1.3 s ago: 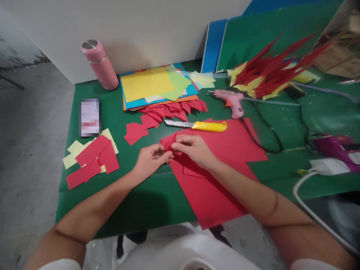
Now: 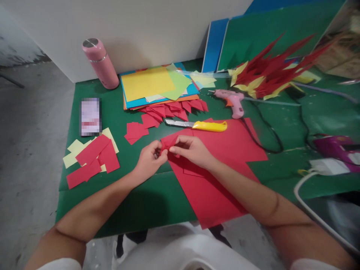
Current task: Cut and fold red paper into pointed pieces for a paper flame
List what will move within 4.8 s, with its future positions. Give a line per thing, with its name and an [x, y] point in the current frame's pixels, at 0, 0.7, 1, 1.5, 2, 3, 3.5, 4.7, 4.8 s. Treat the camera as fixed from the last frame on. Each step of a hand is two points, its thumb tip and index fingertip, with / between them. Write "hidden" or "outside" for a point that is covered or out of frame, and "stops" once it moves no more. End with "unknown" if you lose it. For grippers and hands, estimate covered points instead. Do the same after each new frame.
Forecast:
small folded red paper piece: [169, 145] [175, 138] [177, 141] [177, 140] [179, 140] [180, 141] [181, 141] [178, 157] [178, 158]
left hand: [166, 151]/[159, 154] [172, 148]/[165, 147] [172, 147]/[166, 150] [172, 147]/[165, 146] [171, 144]/[165, 146] [169, 144]/[163, 147] [170, 145]/[162, 146] [173, 156]/[165, 155] [173, 156]/[166, 155]
right hand: [167, 149]/[174, 151] [172, 141]/[177, 143] [167, 147]/[169, 151] [169, 144]/[170, 148] [170, 143]/[175, 147] [170, 142]/[176, 148] [170, 143]/[176, 148] [171, 149]/[174, 153] [170, 151]/[173, 155]

